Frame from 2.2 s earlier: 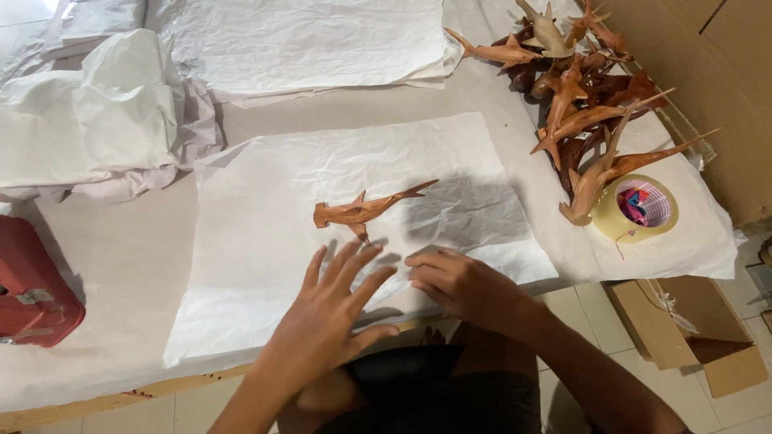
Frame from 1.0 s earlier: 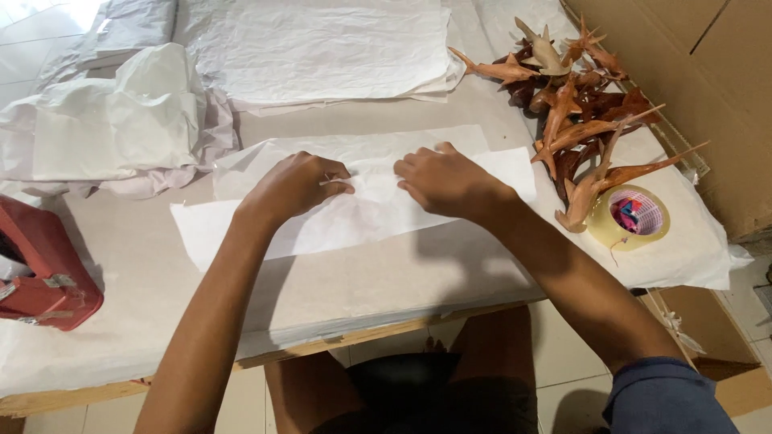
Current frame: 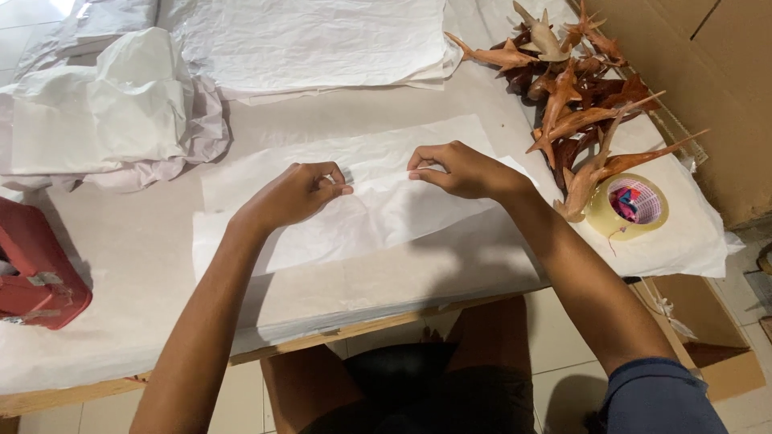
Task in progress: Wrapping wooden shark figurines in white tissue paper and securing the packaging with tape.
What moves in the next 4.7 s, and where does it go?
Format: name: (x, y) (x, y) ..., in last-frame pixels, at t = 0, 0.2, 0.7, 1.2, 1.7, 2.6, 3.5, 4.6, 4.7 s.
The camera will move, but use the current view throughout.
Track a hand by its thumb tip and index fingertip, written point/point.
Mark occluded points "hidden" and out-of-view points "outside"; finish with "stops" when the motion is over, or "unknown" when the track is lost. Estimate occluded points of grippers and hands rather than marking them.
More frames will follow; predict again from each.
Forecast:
white tissue paper sheet: (374, 203) (379, 202) (377, 201) (371, 189) (357, 192) (352, 192) (359, 206) (368, 211) (367, 212)
left hand: (342, 189)/(344, 195) (346, 190)/(344, 196) (347, 195)/(345, 184) (387, 239)/(390, 204) (387, 240)/(388, 202) (387, 240)/(385, 198) (276, 227)/(315, 182) (252, 249)/(266, 228) (249, 249)/(264, 230)
right hand: (415, 173)/(417, 178) (417, 175)/(418, 179) (421, 166)/(421, 155) (418, 197)/(411, 183) (385, 153)/(372, 134) (382, 163)/(374, 163) (405, 188)/(383, 191) (487, 198)/(491, 195) (489, 198)/(474, 176)

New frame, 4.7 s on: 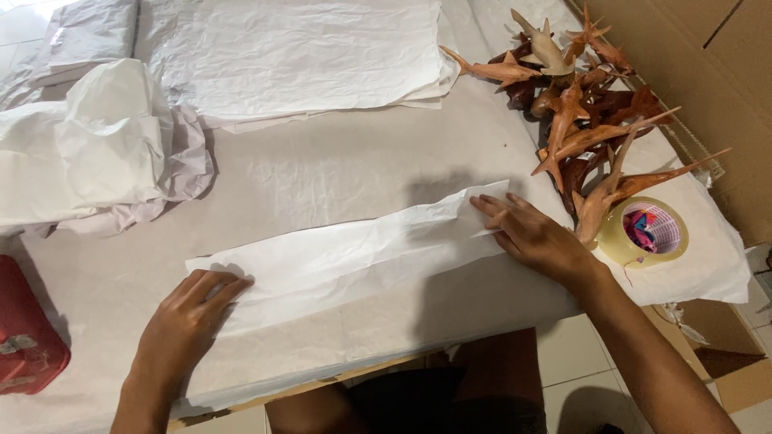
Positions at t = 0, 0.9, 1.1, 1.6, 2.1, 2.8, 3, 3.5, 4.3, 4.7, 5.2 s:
white tissue paper sheet: (362, 256) (351, 263) (354, 261) (350, 264) (356, 258) (339, 262) (353, 256) (347, 263) (315, 268) stops
left hand: (235, 301)/(250, 280) (402, 268)/(401, 221) (400, 270)/(400, 225) (398, 275)/(406, 233) (396, 274)/(401, 229) (393, 277)/(403, 237) (395, 277)/(404, 237) (396, 282)/(406, 243) (394, 283)/(407, 249) (393, 283)/(405, 246) (395, 283)/(406, 255)
right hand: (493, 232)/(476, 208) (474, 237)/(483, 227) (479, 227)/(483, 196) (453, 230)/(450, 197) (506, 262)/(488, 245) (459, 229)/(459, 185) (492, 205)/(486, 196) (441, 209)/(461, 202) (442, 241)/(410, 242) (420, 258)/(395, 228) (436, 243)/(406, 223)

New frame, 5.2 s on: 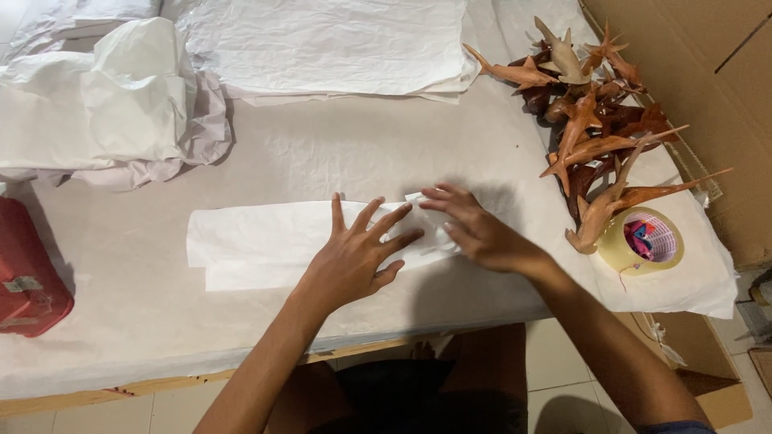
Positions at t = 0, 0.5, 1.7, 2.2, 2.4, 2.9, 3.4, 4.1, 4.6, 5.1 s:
white tissue paper sheet: (328, 241) (330, 238) (329, 242) (333, 241) (334, 239) (337, 237) (399, 215) (401, 225) (409, 225) (401, 232)
left hand: (404, 264)/(417, 238) (401, 265)/(418, 234) (221, 227)/(187, 240) (233, 242)/(201, 256) (279, 248)/(270, 254) (296, 241)/(278, 239) (385, 262)/(396, 201) (409, 258)/(426, 211) (416, 252)/(424, 218) (403, 259)/(395, 210)
right hand: (447, 229)/(419, 207) (433, 247)/(418, 210) (433, 242)/(421, 217) (432, 242)/(420, 217) (432, 243)/(420, 218) (431, 243)/(419, 219) (433, 247)/(438, 226) (467, 240)/(444, 193) (426, 241)/(419, 207) (426, 254)/(419, 212)

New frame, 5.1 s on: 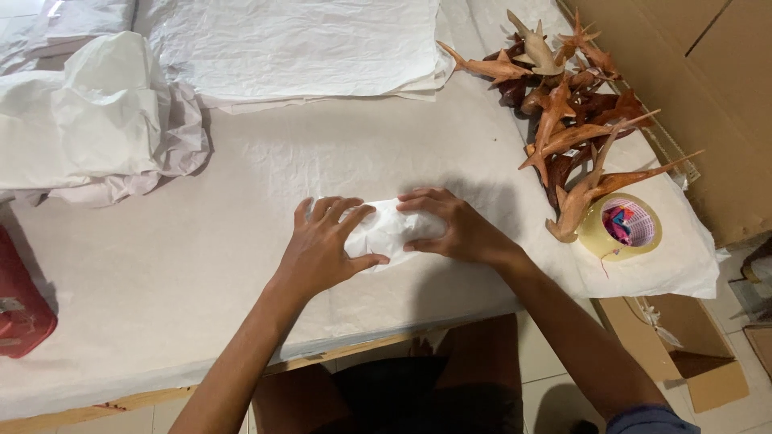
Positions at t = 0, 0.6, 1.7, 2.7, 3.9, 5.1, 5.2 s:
white tissue paper sheet: (381, 231) (362, 236) (288, 249) (298, 248) (292, 245) stops
left hand: (385, 258)/(375, 210) (339, 267)/(342, 215) (309, 263)/(299, 234) (310, 266)/(309, 230) (304, 263)/(297, 229) stops
right hand: (407, 252)/(398, 211) (396, 248)/(387, 213) (117, 242)/(115, 237) outside outside outside outside

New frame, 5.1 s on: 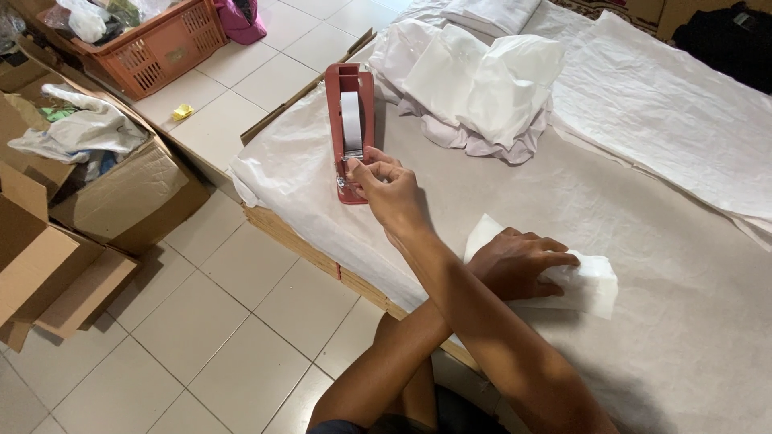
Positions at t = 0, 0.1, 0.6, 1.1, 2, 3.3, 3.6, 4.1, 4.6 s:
white tissue paper sheet: (555, 272) (555, 273) (556, 274) (559, 274) (560, 274) (559, 273) (560, 271) (555, 277) (592, 295)
piece of clear tape: hidden hidden hidden hidden hidden (355, 173) (358, 179) (622, 265) (629, 297)
left hand: (556, 290)/(573, 263) (555, 290)/(573, 262) (556, 290)/(574, 263) (561, 293)/(575, 264) (563, 290)/(575, 262) (562, 290)/(575, 262) (561, 290)/(578, 264) (556, 301)/(579, 253) (578, 318)/(601, 282)
right hand: (348, 163)/(347, 180) (348, 163)/(347, 183) (347, 171)/(348, 188) (349, 168)/(355, 188) (350, 167)/(353, 186) (353, 170)/(357, 187) (359, 175)/(364, 194) (629, 260)/(625, 276) (641, 303)/(640, 318)

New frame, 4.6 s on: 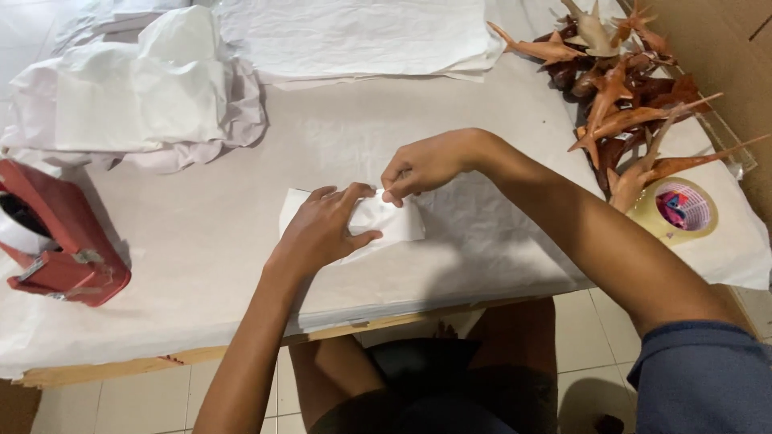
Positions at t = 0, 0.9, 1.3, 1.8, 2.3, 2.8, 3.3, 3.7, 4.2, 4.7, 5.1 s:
piece of clear tape: (385, 200) (388, 205) (386, 208) (403, 193) (398, 190) (402, 198) hidden hidden hidden hidden hidden
left hand: (375, 239)/(369, 199) (381, 235)/(385, 213) (383, 236)/(384, 218) (382, 237)/(383, 217) (388, 236)/(388, 214) (388, 234)/(389, 213) (389, 233)/(391, 211) (390, 235)/(390, 212) (389, 241)/(397, 211) (363, 236)/(368, 202) (365, 237)/(369, 197)
right hand: (393, 200)/(404, 210) (392, 199)/(404, 207) (390, 207)/(402, 202) (399, 189)/(412, 183) (394, 183)/(417, 205) (399, 200)/(416, 204) (410, 202)/(398, 181) (433, 232)/(407, 216) (432, 234)/(415, 216) (397, 215)/(390, 208) (410, 218)/(395, 198)

